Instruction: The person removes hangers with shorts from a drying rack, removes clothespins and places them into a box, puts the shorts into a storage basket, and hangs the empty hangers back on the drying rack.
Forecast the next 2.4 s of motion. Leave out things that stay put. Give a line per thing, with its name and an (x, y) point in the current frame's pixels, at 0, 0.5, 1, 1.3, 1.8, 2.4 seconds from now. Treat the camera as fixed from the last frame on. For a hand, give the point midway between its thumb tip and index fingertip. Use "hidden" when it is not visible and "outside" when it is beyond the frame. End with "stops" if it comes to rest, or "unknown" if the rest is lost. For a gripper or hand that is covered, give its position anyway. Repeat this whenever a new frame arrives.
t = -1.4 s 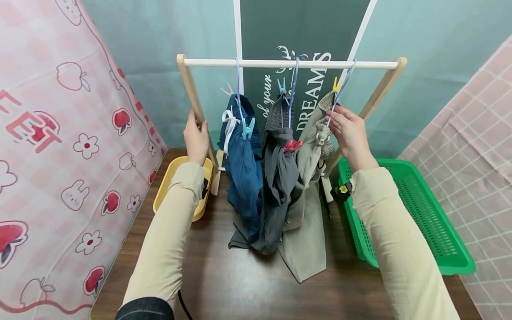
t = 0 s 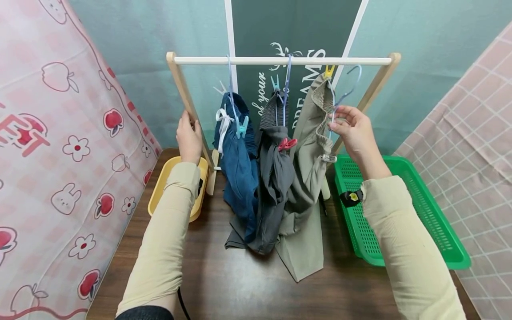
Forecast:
khaki shorts: (308, 185) (312, 191) (315, 195) (317, 195) (325, 189) (338, 185)
light blue wire hanger: (336, 105) (333, 132) (348, 144) (360, 146) (378, 139) (398, 135)
yellow clothespin: (329, 72) (306, 95) (323, 105) (330, 101) (328, 89) (336, 90)
left hand: (197, 114) (197, 114) (197, 114) (198, 114) (193, 111) (218, 121)
right hand: (337, 115) (339, 137) (359, 142) (372, 142) (395, 134) (419, 129)

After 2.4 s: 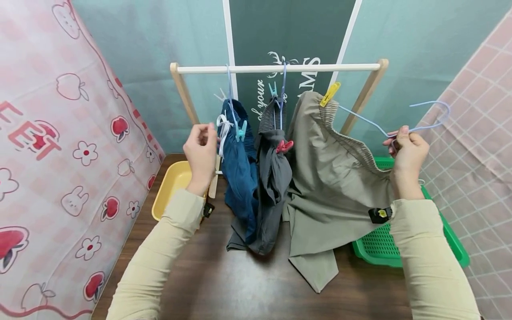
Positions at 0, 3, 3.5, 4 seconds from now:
khaki shorts: (334, 185) (416, 188) (418, 187) (400, 206)
left hand: (218, 124) (356, 173) (350, 186) (341, 196)

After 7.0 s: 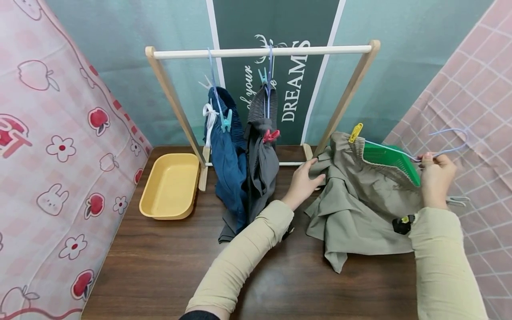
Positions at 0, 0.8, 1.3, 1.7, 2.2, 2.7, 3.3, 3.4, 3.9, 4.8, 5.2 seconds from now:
light blue wire hanger: (421, 160) (405, 160) (396, 162) (396, 163) (392, 164) (389, 164) (392, 164) (392, 164) (397, 162) (405, 159) (432, 155)
yellow clothespin: (355, 133) (336, 152) (328, 159) (328, 161) (324, 166) (320, 166) (320, 166) (318, 164) (318, 159) (313, 148) (314, 146)
gray clothespin: (457, 201) (453, 184) (447, 180) (448, 181) (444, 180) (443, 179) (442, 178) (442, 178) (445, 181) (449, 185) (469, 191)
left hand: (328, 166) (331, 159) (336, 157) (339, 158) (337, 168) (328, 165) (320, 158) (318, 157) (317, 154) (311, 150) (312, 147)
right hand: (435, 153) (418, 153) (405, 156) (407, 157) (402, 160) stops

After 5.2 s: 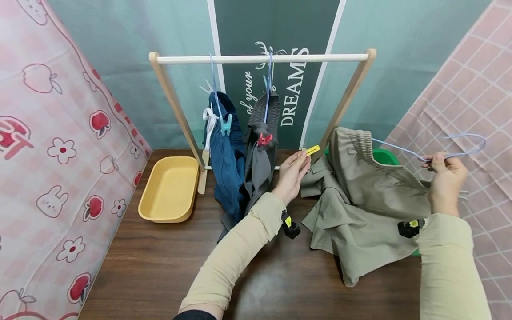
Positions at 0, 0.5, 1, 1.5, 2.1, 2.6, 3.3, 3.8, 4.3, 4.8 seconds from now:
khaki shorts: (366, 209) (366, 206) (363, 205) (359, 209) stops
light blue wire hanger: (427, 160) (428, 160) (417, 164) (412, 167) (409, 168) (404, 169) (400, 170) (398, 170) (401, 169) (411, 169)
yellow clothespin: (312, 150) (329, 140) (325, 103) (223, 60) (137, 128) (169, 178) (180, 196) (182, 196) (183, 197) (184, 200)
gray clothespin: (463, 195) (462, 206) (449, 211) (446, 214) (443, 214) hidden hidden hidden hidden hidden
left hand: (310, 151) (325, 141) (318, 106) (215, 69) (132, 133) (169, 176) (176, 197) (179, 203) (179, 203) (170, 190)
right hand: (444, 153) (446, 155) (432, 159) (427, 161) (422, 163) (417, 163) (413, 164) (410, 165) (413, 165) (425, 165)

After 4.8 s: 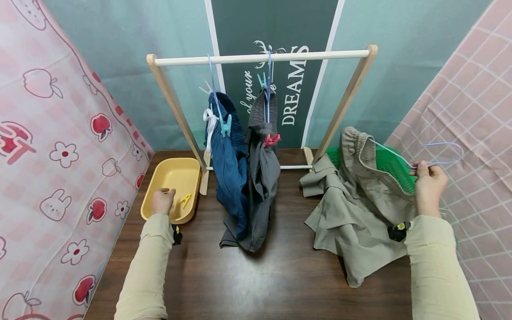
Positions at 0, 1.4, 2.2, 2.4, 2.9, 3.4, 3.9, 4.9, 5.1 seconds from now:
khaki shorts: (362, 209) (362, 206) (367, 211) (368, 210) (370, 210) (377, 207) (390, 197) (395, 152) (406, 161)
light blue wire hanger: (415, 167) (427, 159) (389, 158) (387, 158) (385, 156) (385, 149) (380, 141) (380, 111) (402, 112)
gray clothespin: hidden (459, 195) (441, 170) (440, 165) (441, 158) (442, 150) (442, 126) (443, 64) (479, 66)
left hand: (172, 191) (293, 170) (331, 167) (335, 167) (327, 168) (327, 168) (331, 172) (346, 163) (358, 165)
right hand: (430, 162) (448, 151) (401, 152) (396, 152) (415, 144) unknown

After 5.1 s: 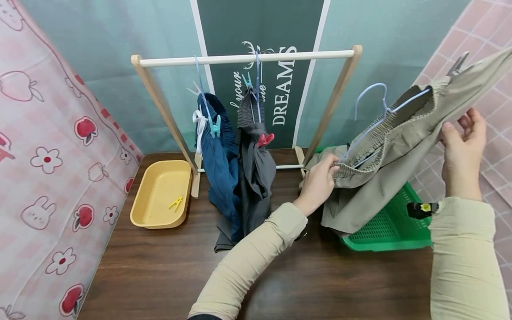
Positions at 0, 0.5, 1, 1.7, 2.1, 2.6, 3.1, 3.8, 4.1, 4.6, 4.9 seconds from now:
khaki shorts: (392, 158) (396, 183) (386, 190) (383, 192) (385, 194) (392, 195) (398, 188) (398, 187) (385, 189) (376, 194) (374, 198)
light blue wire hanger: (387, 111) (391, 141) (380, 152) (373, 157) (377, 158) (388, 150) (410, 134) (400, 132) (374, 137) (350, 148) (345, 150)
gray clothespin: (458, 66) (453, 116) (433, 135) (424, 144) (430, 149) (448, 151) (474, 149) (460, 147) (427, 147) (385, 154) (376, 163)
left hand: (346, 164) (347, 182) (339, 187) (332, 188) (333, 187) (334, 175) (333, 171) (339, 167) (349, 163) (364, 161) (374, 165)
right hand: (468, 113) (485, 117) (451, 128) (434, 148) (442, 156) (463, 157) (491, 156) (478, 153) (447, 152) (402, 161) (391, 172)

